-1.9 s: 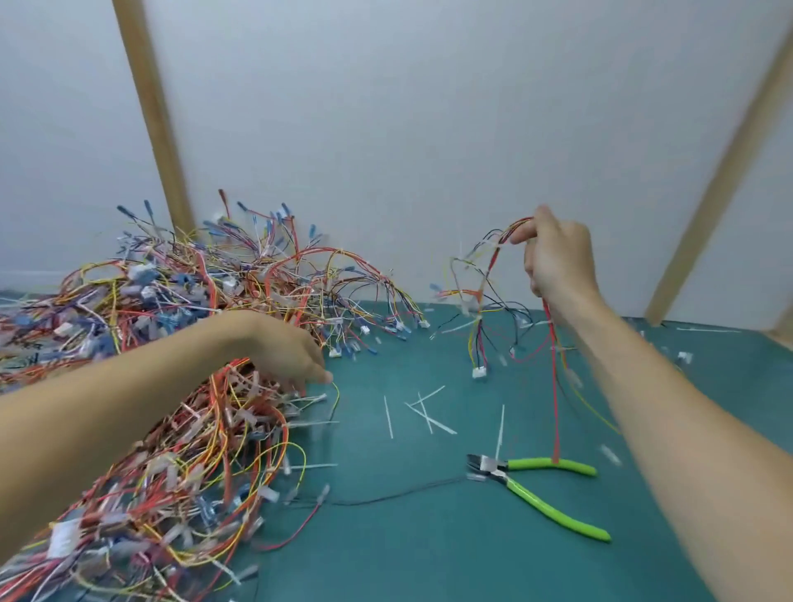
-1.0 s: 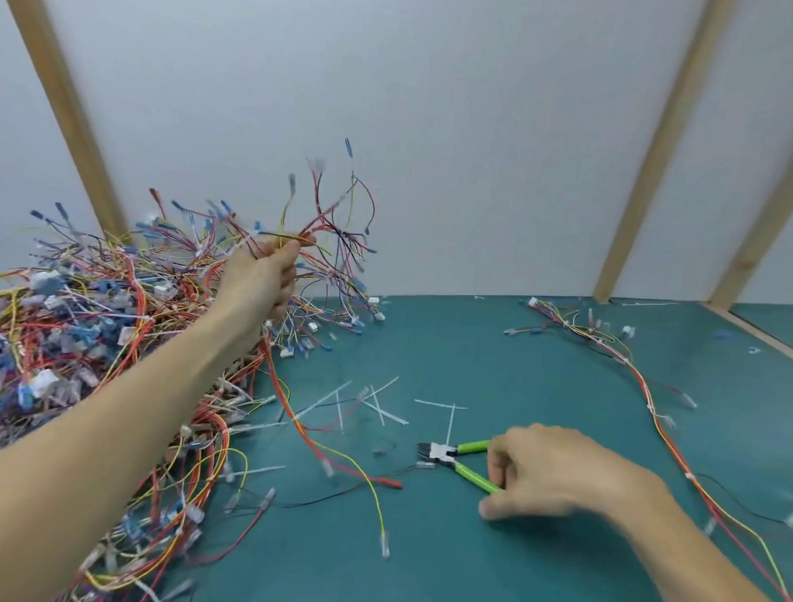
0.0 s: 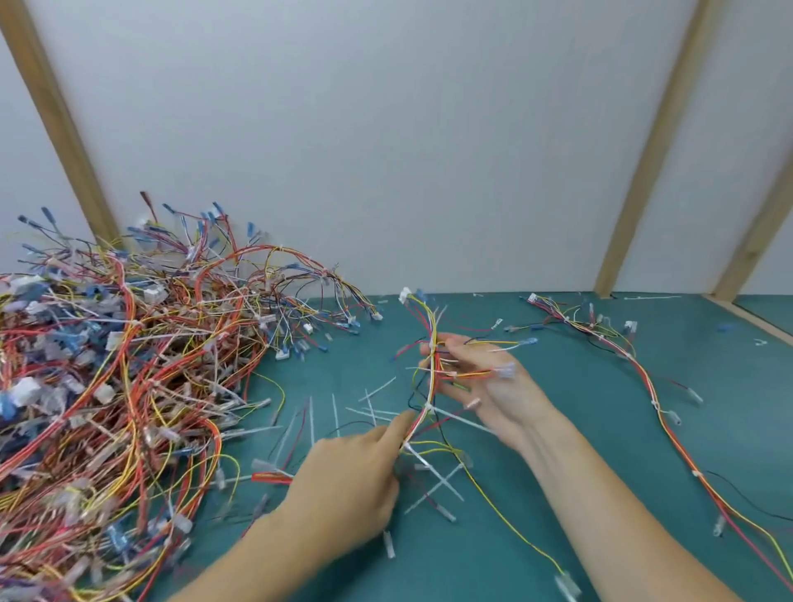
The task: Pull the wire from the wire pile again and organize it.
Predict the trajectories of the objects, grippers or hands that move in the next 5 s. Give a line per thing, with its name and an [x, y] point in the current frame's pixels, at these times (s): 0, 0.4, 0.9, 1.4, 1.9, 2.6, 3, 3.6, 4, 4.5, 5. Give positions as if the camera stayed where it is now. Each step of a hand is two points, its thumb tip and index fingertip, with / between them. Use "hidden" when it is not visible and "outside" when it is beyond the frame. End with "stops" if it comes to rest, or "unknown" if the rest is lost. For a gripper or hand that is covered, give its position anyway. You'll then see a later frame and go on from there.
red and yellow wire harness with zip ties: [421, 416] [413, 385] [436, 468] [430, 482] [437, 503] [415, 476] [424, 470] [431, 460] [434, 450] [440, 443] [429, 456]
green-handled cutting pliers: [468, 393] [474, 408] stops
left hand: [389, 462]/[418, 404] [270, 362]/[299, 326] [366, 390]/[394, 373] [401, 397]/[409, 388] [377, 381]/[382, 390] [365, 386]/[355, 368] [366, 398]/[376, 365] [367, 374]/[384, 392] [353, 371]/[361, 367] [372, 391]/[376, 373] [388, 380]/[396, 380]
right hand: [446, 340]/[427, 342] [503, 327]/[497, 335] [439, 368]/[436, 364] [410, 395]/[407, 390] [420, 387]/[408, 394] [419, 425]/[392, 405] [407, 405]/[410, 400] [423, 386]/[415, 401] [430, 385]/[421, 385] [438, 374]/[434, 370] [406, 392]/[411, 383]

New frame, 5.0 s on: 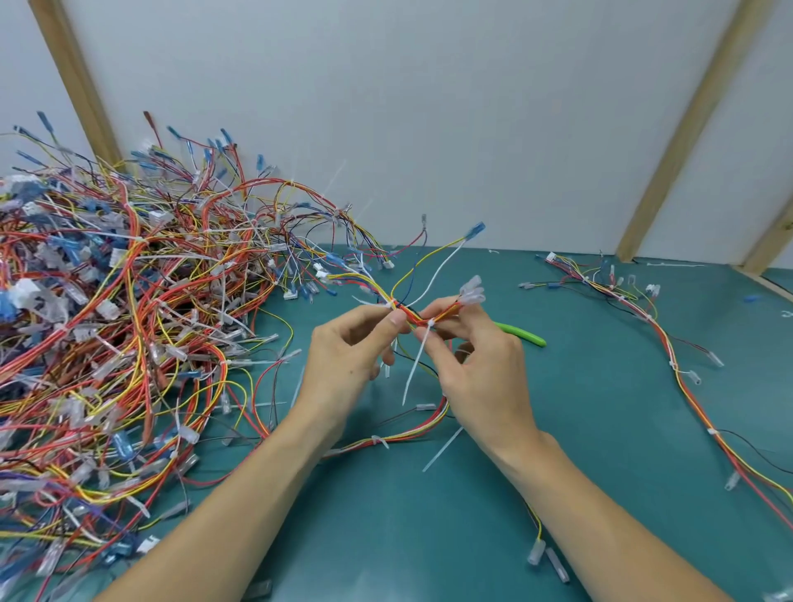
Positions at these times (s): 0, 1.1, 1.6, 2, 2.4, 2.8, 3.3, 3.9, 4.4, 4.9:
red and yellow wire harness with zip ties: [440, 391] [413, 374] [427, 358] [423, 354] [392, 334] [391, 335] [431, 326] [460, 312] [464, 307] [464, 293]
left hand: [401, 312]/[409, 314] [378, 313]/[383, 295] [434, 357]/[426, 345] [433, 359]/[431, 363] [398, 332]/[399, 327] [390, 327]/[388, 309] [403, 339]/[410, 329] [417, 340]/[411, 352] stops
right hand: [420, 326]/[426, 317] [409, 353]/[415, 349] [430, 329]/[425, 330] [427, 332]/[421, 328] [423, 330]/[434, 346] [399, 348]/[407, 379] [417, 337]/[414, 358] [463, 311]/[441, 322] [441, 323]/[428, 333] [454, 313]/[441, 312]

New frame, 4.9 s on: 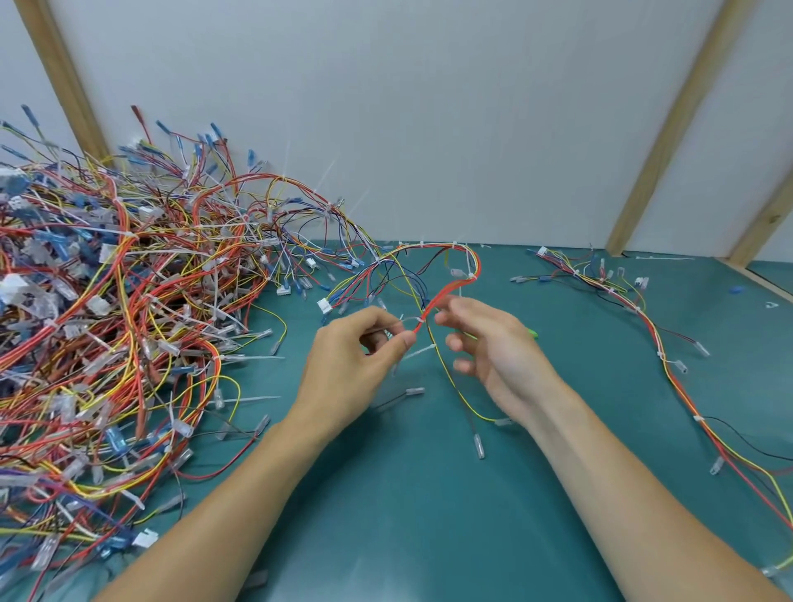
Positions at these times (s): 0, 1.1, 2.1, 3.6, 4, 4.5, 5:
red and yellow wire harness with zip ties: [456, 285] [466, 287] [446, 290] [411, 317] [403, 315] [407, 320] [422, 355]
green-handled cutting pliers: [527, 331] [527, 331] [527, 331] [527, 331] [527, 331] [527, 331] [486, 334]
left hand: [411, 335]/[404, 340] [366, 307]/[386, 332] [364, 322]/[385, 326] [372, 307]/[362, 349] [370, 349]/[410, 326] [396, 351]/[416, 348] [433, 368]/[431, 371]
right hand: [447, 306]/[434, 305] [470, 290]/[459, 288] [485, 307]/[480, 319] [406, 365]/[399, 366] [419, 360]/[411, 361] [512, 332]/[516, 303] [458, 339]/[497, 344]

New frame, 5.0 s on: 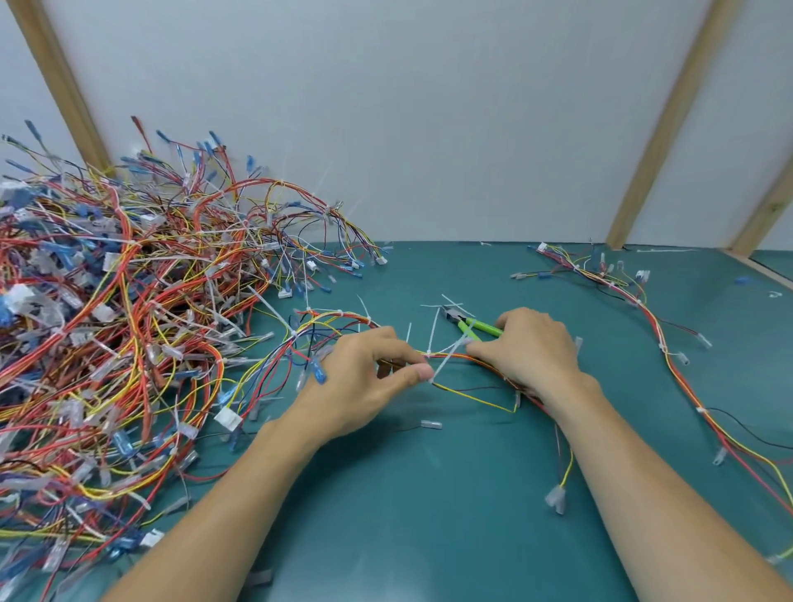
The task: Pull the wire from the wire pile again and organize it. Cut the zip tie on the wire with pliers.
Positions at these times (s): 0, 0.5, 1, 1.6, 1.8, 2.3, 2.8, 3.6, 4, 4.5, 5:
red and yellow wire harness with zip ties: [421, 354] [420, 352] [413, 351] [401, 355] [400, 354] [391, 350] [391, 352] [398, 353] [415, 357] stops
green-handled cutting pliers: [478, 329] [523, 253] [428, 302] [400, 316] [411, 327] [415, 354] [405, 356] [420, 369] [437, 338] [456, 303] [443, 307]
left hand: [433, 366]/[431, 369] [411, 343]/[407, 349] [397, 347]/[394, 349] [395, 341]/[391, 345] [380, 333]/[377, 338] [375, 322]/[370, 330] [384, 325]/[379, 330] [389, 326]/[385, 332] [369, 307]/[369, 317] [412, 346]/[415, 350] [408, 341]/[407, 343]
right hand: [459, 337]/[498, 341] [543, 268]/[510, 274] [426, 325]/[434, 315] [422, 321]/[447, 326] [437, 325]/[458, 319] [428, 361]/[445, 344] [428, 361]/[439, 344] [431, 373]/[434, 354] [442, 338]/[453, 333] [421, 327]/[437, 316] [425, 334]/[437, 319]

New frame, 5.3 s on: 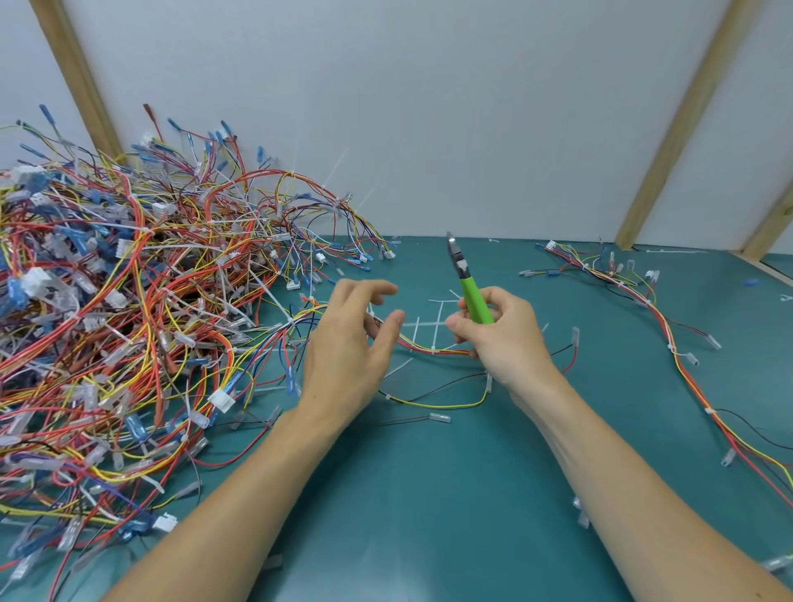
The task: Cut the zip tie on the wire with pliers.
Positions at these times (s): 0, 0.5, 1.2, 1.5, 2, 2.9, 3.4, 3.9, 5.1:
red and yellow wire harness with zip ties: [424, 350] [429, 349] [424, 349] [423, 349] [424, 349] [430, 340] [444, 340] [472, 333] [465, 319]
green-handled cutting pliers: [472, 294] [501, 291] [468, 294] [466, 303] [469, 292] [484, 287] [477, 297] [442, 300] [475, 285]
left hand: [400, 313]/[399, 295] [390, 380]/[398, 371] [391, 339]/[395, 341] [365, 305]/[372, 306] [384, 318]/[379, 319] [342, 302]/[370, 296] [375, 352]/[375, 330] [416, 276]/[414, 304] [401, 318]/[394, 333]
right hand: [449, 320]/[460, 310] [503, 310]/[508, 297] [450, 312]/[459, 304] [449, 330]/[456, 322] [454, 313]/[459, 304] [465, 305]/[474, 297] [469, 310]/[476, 302] [407, 324]/[431, 304] [451, 300]/[463, 299]

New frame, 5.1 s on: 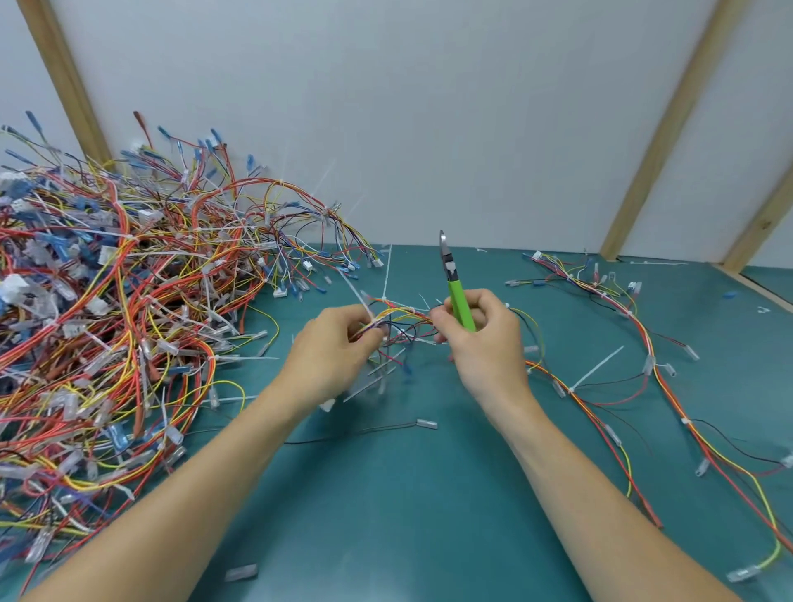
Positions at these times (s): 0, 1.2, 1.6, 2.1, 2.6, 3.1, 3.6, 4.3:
red and yellow wire harness with zip ties: [446, 329] [488, 383] stops
green-handled cutting pliers: [457, 295] [428, 326] [443, 330] [430, 351] [425, 351] [421, 354] [423, 344] [434, 311]
left hand: [384, 327]/[377, 342] [378, 359]/[376, 357] [370, 339]/[369, 343] [370, 330]/[370, 338] [373, 332]/[373, 336] [370, 331]/[369, 335] [350, 306]/[349, 312] [392, 343]/[395, 346]
right hand: [434, 310]/[445, 309] [405, 346]/[423, 338] [421, 347]/[446, 332] [411, 368]/[434, 347] [405, 366]/[422, 341] [406, 368]/[414, 344] [411, 353]/[423, 339] [415, 328]/[414, 330]

